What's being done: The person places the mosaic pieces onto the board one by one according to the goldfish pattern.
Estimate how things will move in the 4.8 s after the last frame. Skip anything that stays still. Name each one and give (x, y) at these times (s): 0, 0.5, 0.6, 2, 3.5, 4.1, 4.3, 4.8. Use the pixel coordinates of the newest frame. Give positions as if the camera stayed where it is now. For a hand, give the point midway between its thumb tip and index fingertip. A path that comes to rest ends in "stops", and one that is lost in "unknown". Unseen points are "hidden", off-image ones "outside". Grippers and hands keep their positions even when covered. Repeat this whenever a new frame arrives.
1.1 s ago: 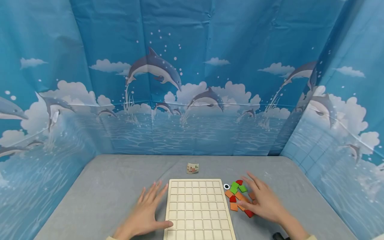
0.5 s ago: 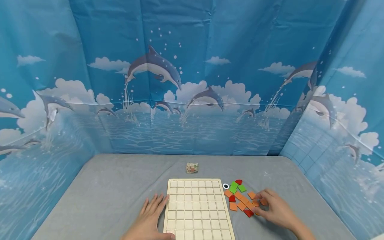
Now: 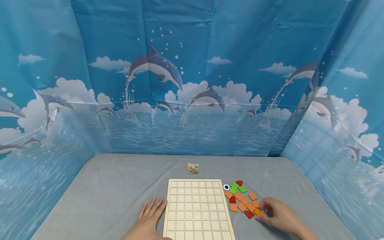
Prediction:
bright orange round tile: (258, 212) (258, 212) (257, 212) (259, 214) (224, 201) (204, 198) (199, 198) (187, 197)
right hand: (263, 215) (263, 215) (262, 214) (265, 215) (228, 201) (209, 198) (204, 198) (192, 198)

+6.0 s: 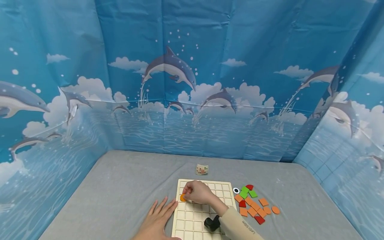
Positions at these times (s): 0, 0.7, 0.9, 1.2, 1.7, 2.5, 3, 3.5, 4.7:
right hand: (189, 197) (189, 197) (189, 197) (188, 197) (188, 196) (202, 197) (219, 195) (245, 195) (278, 206)

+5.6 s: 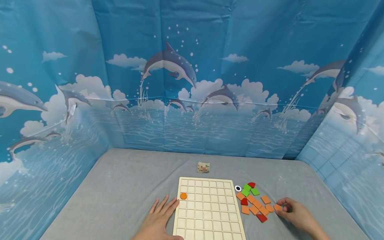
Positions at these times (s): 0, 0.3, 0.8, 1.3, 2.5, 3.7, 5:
pale orange round tile: (278, 208) (278, 209) (280, 211) (279, 212) (241, 210) (198, 212) (184, 212)
right hand: (281, 208) (281, 209) (282, 212) (282, 213) (245, 210) (203, 212) (189, 212)

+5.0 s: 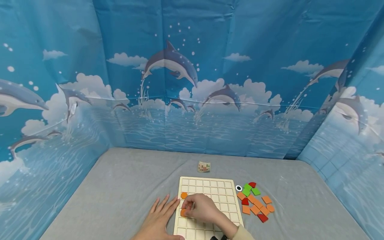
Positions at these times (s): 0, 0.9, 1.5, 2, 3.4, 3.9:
right hand: (189, 212) (189, 212) (189, 214) (201, 212) (267, 200) (273, 204)

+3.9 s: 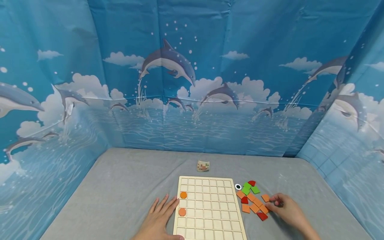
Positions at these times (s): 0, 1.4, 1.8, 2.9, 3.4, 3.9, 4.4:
pale orange round tile: (269, 205) (271, 208) (273, 209) (227, 214) (205, 219) (195, 222) (191, 222)
right hand: (272, 203) (275, 207) (279, 210) (231, 213) (209, 218) (201, 222) (197, 222)

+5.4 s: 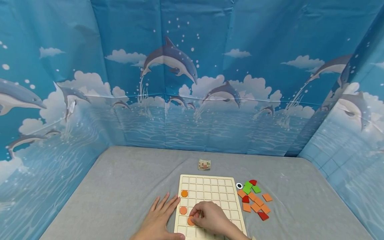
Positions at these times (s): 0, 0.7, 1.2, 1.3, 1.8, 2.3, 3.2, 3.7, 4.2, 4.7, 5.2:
right hand: (196, 219) (197, 220) (198, 222) (198, 222) (197, 222) (210, 210) (252, 201) (252, 200) (253, 201) (254, 201) (249, 201)

